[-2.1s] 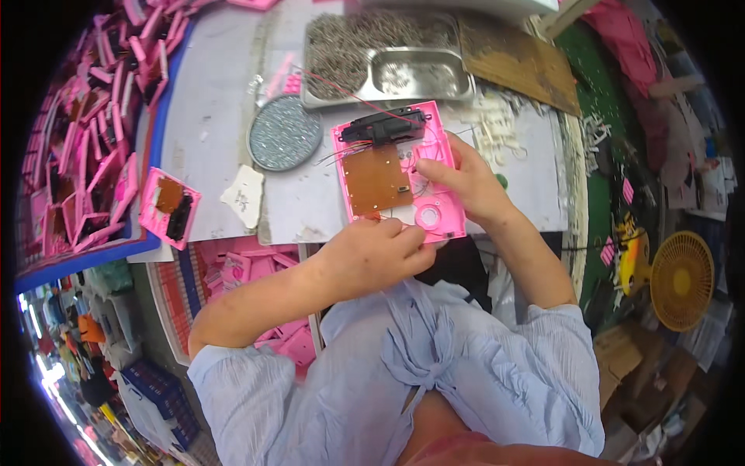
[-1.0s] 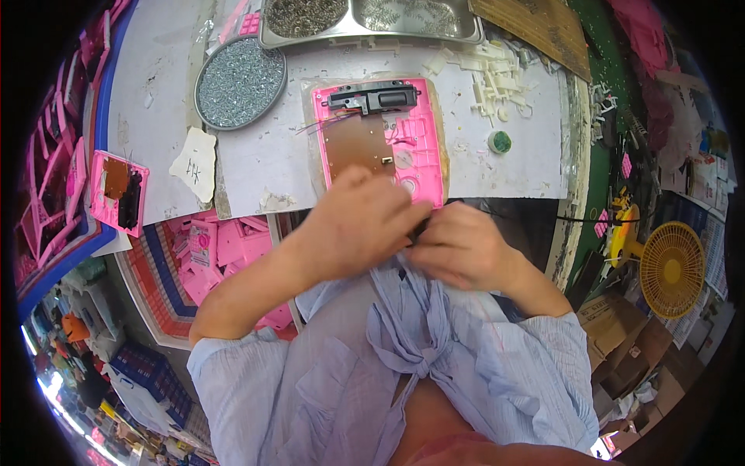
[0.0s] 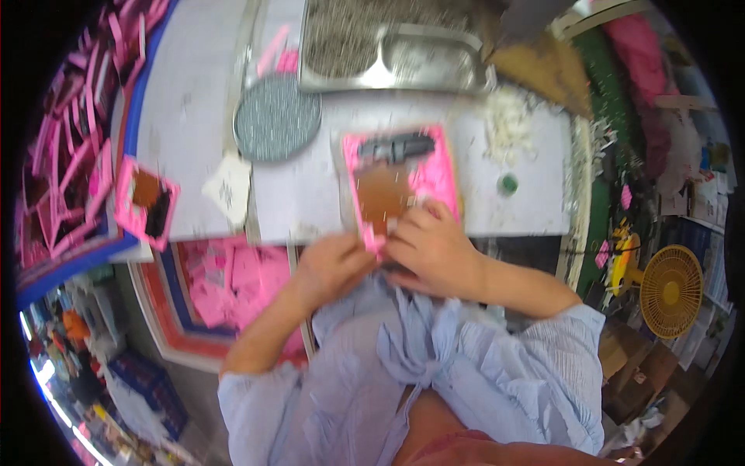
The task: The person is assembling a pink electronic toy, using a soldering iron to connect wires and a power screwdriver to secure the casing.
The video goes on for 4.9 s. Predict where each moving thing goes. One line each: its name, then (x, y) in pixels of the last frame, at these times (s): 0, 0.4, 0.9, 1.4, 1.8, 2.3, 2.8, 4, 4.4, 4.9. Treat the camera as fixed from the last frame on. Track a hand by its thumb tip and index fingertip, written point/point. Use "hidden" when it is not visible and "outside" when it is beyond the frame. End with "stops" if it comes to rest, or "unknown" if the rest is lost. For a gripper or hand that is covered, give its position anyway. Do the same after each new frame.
white plastic latch piece: hidden hidden hidden hidden hidden hidden (508, 140) (452, 230) (500, 216) (508, 203)
small metal spring: hidden hidden hidden hidden hidden hidden hidden (436, 233) (493, 227) (497, 204)
left hand: (371, 265)/(371, 254) (372, 267)/(371, 257) (371, 270)/(372, 258) (368, 267)/(367, 255) (369, 262)/(368, 252) (363, 268)/(366, 255) (423, 69)/(422, 61) (427, 234)/(437, 229) (436, 195)/(437, 182) (425, 211)/(433, 199)
right hand: (394, 273)/(392, 253) outside unknown

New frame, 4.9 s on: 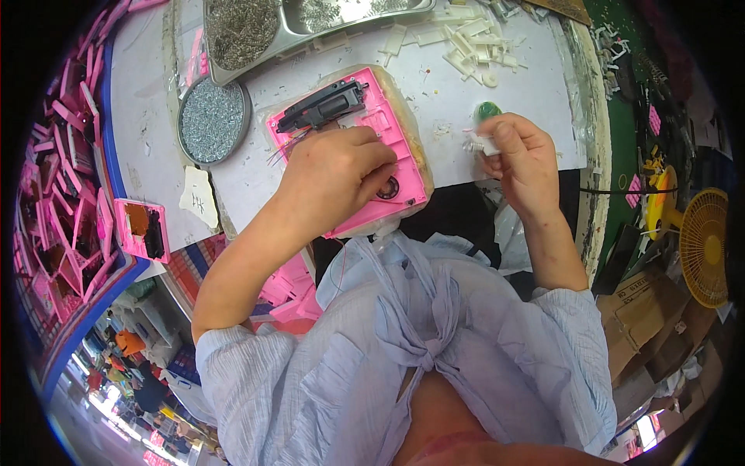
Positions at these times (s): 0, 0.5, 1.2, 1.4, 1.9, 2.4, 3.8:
white plastic latch piece: (485, 142) (484, 150) (417, 147) (394, 156) (381, 156) stops
small metal spring: (470, 146) (466, 151) (392, 154) (372, 160) hidden hidden hidden
left hand: (382, 172)/(386, 157) (395, 168)/(396, 154) (337, 134)/(337, 137) (342, 138)/(341, 137) (347, 136)/(341, 137) (344, 142)/(341, 146) (550, 146)/(524, 159)
right hand: (493, 126)/(476, 135) (493, 138)/(472, 139) (431, 161)/(419, 131) (417, 162)/(400, 144) (411, 161)/(390, 146) (414, 166)/(399, 142) (542, 157)/(549, 147)

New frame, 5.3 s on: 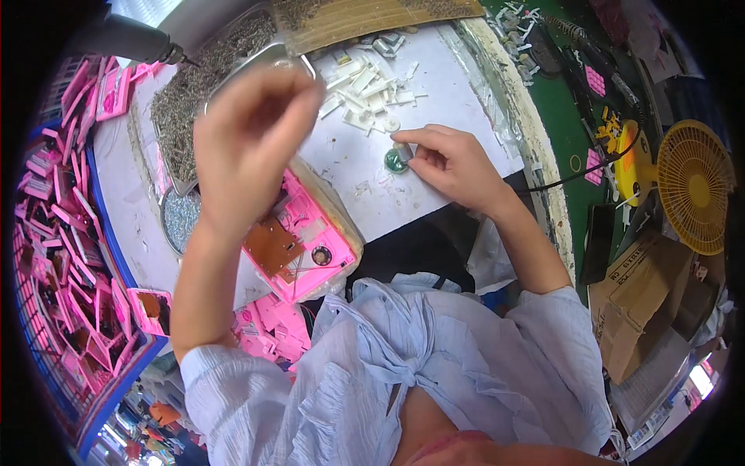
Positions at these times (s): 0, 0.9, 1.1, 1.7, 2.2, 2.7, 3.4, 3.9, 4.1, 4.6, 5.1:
small silver motor: (403, 153) (337, 244) (338, 229) (330, 242) (343, 242) (339, 254) (338, 263) (330, 256) (332, 242) (316, 199) (310, 201)
left hand: (306, 98)/(313, 93) (333, 269)/(307, 252) (335, 268)/(304, 253) (339, 269)/(313, 266) (332, 277)/(295, 262) (333, 278)/(301, 266) (324, 275)/(311, 269) (313, 267)/(308, 265) (299, 255)/(290, 250) (321, 250)/(316, 239) (264, 247)/(252, 240)
right hand: (419, 164)/(401, 137) (340, 267)/(316, 231) (341, 252)/(321, 215) (337, 264)/(309, 231) (350, 260)/(324, 227) (347, 274)/(320, 238) (339, 278)/(319, 258) (344, 267)/(320, 263) (350, 251)/(330, 243) (330, 206)/(314, 191) (321, 204)/(306, 195)

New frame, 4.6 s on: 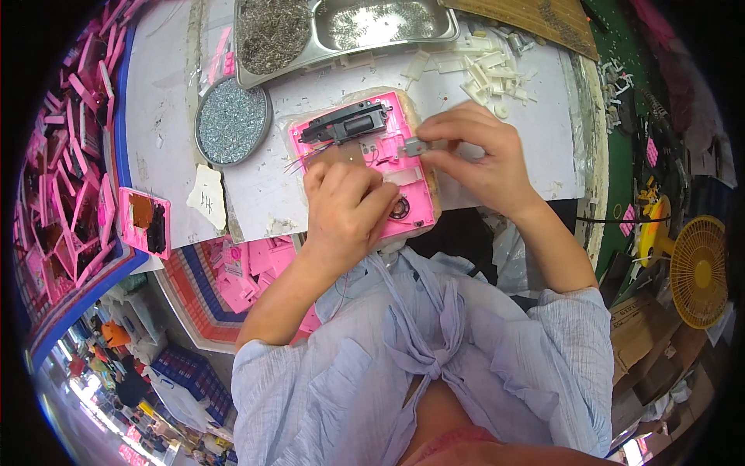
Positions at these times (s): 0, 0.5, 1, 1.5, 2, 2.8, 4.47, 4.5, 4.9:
small silver motor: (413, 147) (395, 146) (396, 147) hidden hidden hidden (396, 143) stops
left hand: (390, 201)/(395, 188) (321, 177)/(311, 164) (339, 193)/(335, 186) (331, 187)/(326, 179) (318, 194)/(304, 176) (369, 156)/(366, 146) (383, 163)/(380, 154) stops
right hand: (430, 159)/(425, 137) (413, 154)/(404, 137) (418, 151)/(408, 138) (358, 162)/(340, 152) (393, 159)/(380, 149) (399, 157)/(396, 143) (473, 204)/(484, 181) stops

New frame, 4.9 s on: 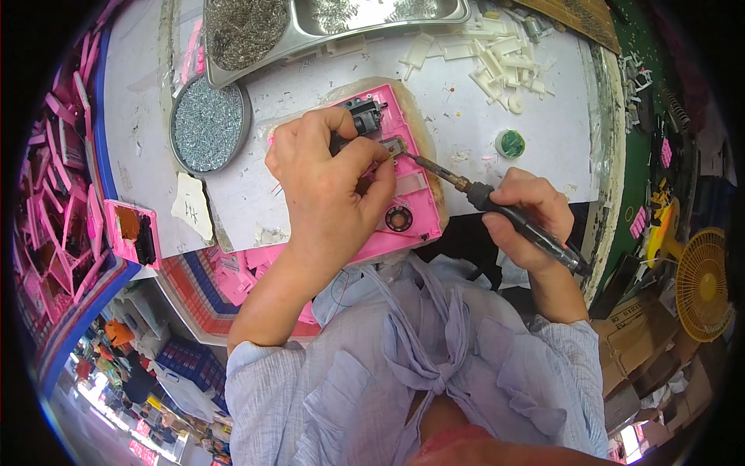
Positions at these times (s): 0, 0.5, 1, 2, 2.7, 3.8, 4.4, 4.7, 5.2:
left hand: (379, 167)/(377, 156) (383, 167)/(377, 159) (386, 157)/(380, 151) (390, 155)/(382, 150) (389, 169)/(381, 146) (385, 155)/(384, 150) stops
right hand: (479, 218)/(493, 193) (491, 215)/(506, 192) (484, 207)/(500, 184) (472, 211)/(490, 190) (483, 209)/(501, 188) (476, 208)/(496, 184) (470, 207)/(490, 187) (468, 207)/(487, 187) (478, 207)/(496, 187)

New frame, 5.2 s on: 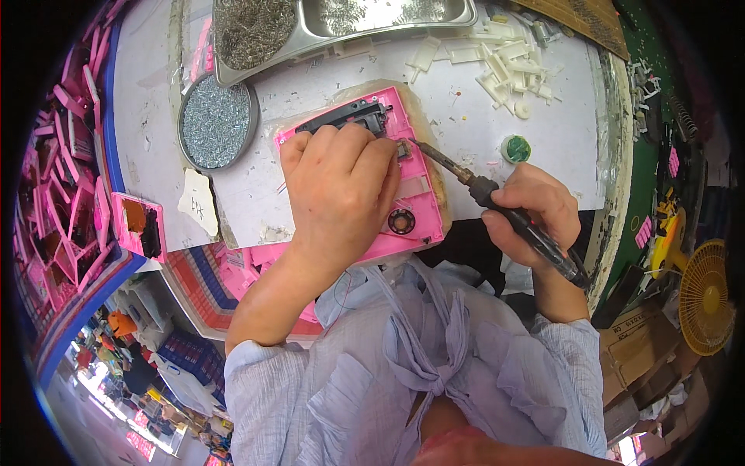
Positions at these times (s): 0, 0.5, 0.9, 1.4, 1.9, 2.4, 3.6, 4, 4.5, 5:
black soldering iron: (503, 206) (507, 208) (508, 209) (490, 185) (366, 120) (372, 137) (446, 201) (450, 200) (448, 197) (444, 196)
left hand: (385, 160)/(392, 149) (384, 159)/(390, 149) (382, 170)/(375, 142) (315, 161)/(315, 150) (342, 154)/(338, 146) (338, 163)/(332, 156) stops
right hand: (481, 212)/(498, 192) (483, 215)/(504, 195) (487, 214)/(509, 195) (474, 204)/(495, 170) (348, 141)/(327, 91) (369, 159)/(342, 127) (431, 202)/(434, 190) (439, 204)/(439, 196) (435, 194)/(431, 185) (431, 191)/(430, 181)

